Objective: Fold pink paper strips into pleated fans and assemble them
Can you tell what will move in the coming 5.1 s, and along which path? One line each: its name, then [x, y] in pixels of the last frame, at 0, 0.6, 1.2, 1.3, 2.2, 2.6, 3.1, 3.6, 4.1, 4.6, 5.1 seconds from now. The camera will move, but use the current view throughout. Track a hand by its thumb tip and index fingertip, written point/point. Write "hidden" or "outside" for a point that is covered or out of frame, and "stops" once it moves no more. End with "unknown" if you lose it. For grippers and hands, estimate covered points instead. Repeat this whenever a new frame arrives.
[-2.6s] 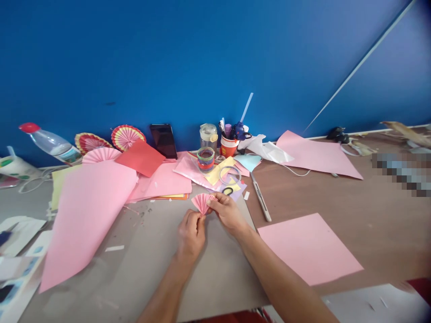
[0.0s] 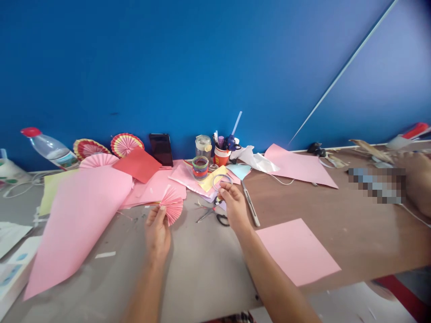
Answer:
small pink pleated paper fan: [170, 206] [162, 206] [163, 206] [163, 206] [168, 206] [176, 208] [177, 208] [180, 210] stops
left hand: [167, 205]/[163, 206] [156, 205]/[155, 208] [154, 206]/[154, 209] [154, 206]/[154, 209] [161, 205]/[160, 208] [168, 206]/[168, 206] [169, 206]/[169, 207] [171, 206]/[172, 205] [171, 205]/[173, 206] [173, 206]/[174, 206] [175, 206]/[176, 205]
right hand: [221, 188]/[221, 185] [220, 190]/[216, 190] [213, 197]/[211, 196] [213, 194]/[211, 197] [216, 186]/[212, 185] [207, 187]/[201, 181] [213, 178]/[209, 175] [211, 170]/[208, 167] [217, 169]/[219, 172] [213, 167]/[211, 170] [225, 153]/[223, 154]

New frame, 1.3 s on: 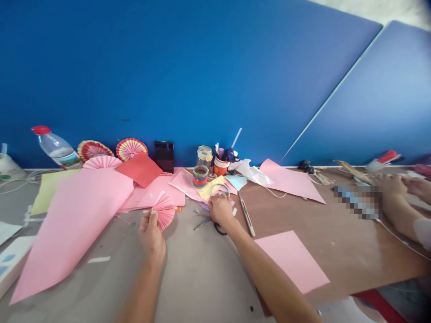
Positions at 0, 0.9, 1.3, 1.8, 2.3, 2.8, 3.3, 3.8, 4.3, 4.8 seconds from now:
small pink pleated paper fan: [164, 211] [169, 211] [176, 214] [177, 214] [180, 217] [180, 216] [182, 216] [183, 215] [182, 216] [180, 218]
left hand: [156, 210]/[155, 213] [163, 209]/[161, 212] [170, 210]/[168, 212] [171, 210]/[170, 212] [172, 211]/[172, 211] [173, 210]/[173, 211] [174, 211]/[175, 211] [177, 211]/[177, 211] [182, 217]/[173, 204] [201, 213]/[193, 202]
right hand: [212, 202]/[210, 205] [215, 194]/[211, 193] [207, 195]/[201, 189] [213, 186]/[209, 183] [211, 178]/[208, 176] [217, 178]/[218, 182] [214, 177]/[211, 179] [228, 163]/[226, 164] [229, 190]/[213, 172] [216, 229]/[192, 200]

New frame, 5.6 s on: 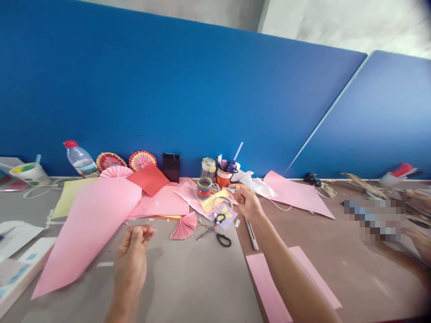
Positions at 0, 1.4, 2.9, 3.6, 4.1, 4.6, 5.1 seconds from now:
left hand: [142, 227]/[145, 229] [173, 230]/[173, 239] [149, 230]/[154, 231] [165, 182]/[161, 174] [167, 172]/[164, 167] unknown
right hand: [237, 187]/[231, 188] [225, 187]/[221, 188] [232, 192]/[227, 193] [184, 180]/[180, 176] [178, 177]/[178, 168] [183, 175]/[182, 167] [179, 178]/[177, 171]

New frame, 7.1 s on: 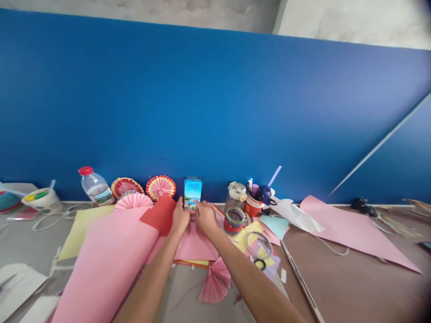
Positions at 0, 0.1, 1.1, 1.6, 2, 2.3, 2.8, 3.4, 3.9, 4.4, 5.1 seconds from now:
left hand: [186, 206]/[182, 195] [185, 207]/[181, 197] [185, 210]/[181, 199] [185, 210]/[181, 199] [184, 210]/[181, 199] [186, 210]/[181, 199] [185, 210]/[181, 199] [186, 211]/[181, 199] [186, 210]/[181, 199] [186, 210]/[180, 199] [189, 224]/[189, 214]
right hand: [198, 209]/[193, 202] [197, 212]/[191, 202] [196, 213]/[192, 198] [196, 219]/[191, 207] [196, 217]/[192, 207] [192, 208]/[187, 199] [196, 217]/[192, 209] [194, 209]/[188, 200] [198, 218]/[193, 206] [200, 218]/[196, 205] [214, 243]/[206, 230]

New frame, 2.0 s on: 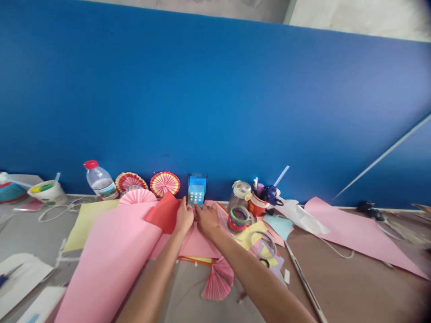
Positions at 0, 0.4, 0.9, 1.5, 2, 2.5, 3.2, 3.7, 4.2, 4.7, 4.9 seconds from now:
small pink pleated paper fan: [218, 281] [218, 281] [218, 281] [218, 281] [218, 281] [218, 281] [218, 281] [218, 281] [218, 281] [222, 292] [224, 294]
left hand: [188, 207]/[185, 196] [190, 207]/[185, 195] [189, 207]/[185, 196] [190, 207]/[185, 196] [190, 207]/[185, 196] [190, 207]/[184, 196] [194, 221]/[194, 211] [202, 276]/[205, 267] [213, 281]/[210, 280] [207, 279]/[210, 276] [206, 281]/[210, 285]
right hand: [200, 214]/[195, 204] [197, 205]/[192, 195] [200, 214]/[196, 206] [198, 206]/[192, 196] [202, 215]/[197, 203] [204, 215]/[200, 202] [219, 241]/[211, 228] [255, 274]/[245, 262] [249, 276]/[238, 264] [231, 274]/[222, 273] [228, 272]/[225, 274]

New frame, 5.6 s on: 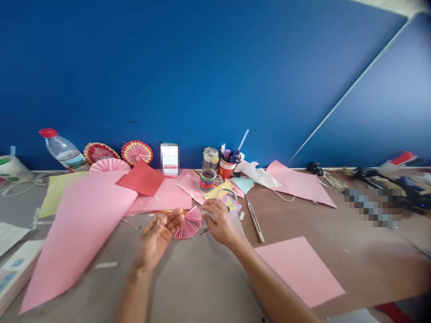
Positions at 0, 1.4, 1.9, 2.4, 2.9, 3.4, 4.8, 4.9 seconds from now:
black-handled scissors: hidden [236, 238] [247, 252] [214, 249] [196, 225] [197, 223] [207, 218] [207, 218]
left hand: [165, 220]/[166, 226] [184, 226]/[185, 232] [172, 227]/[173, 234] [150, 238]/[151, 242] [136, 238]/[135, 242] [125, 247]/[131, 244] [126, 216]/[96, 209] [134, 215]/[113, 202]
right hand: [207, 214]/[201, 210] [254, 242]/[243, 241] [252, 259]/[242, 255] [234, 250]/[203, 258] [209, 222]/[187, 230] [209, 219]/[190, 224] [217, 225]/[199, 218] [215, 227]/[198, 219]

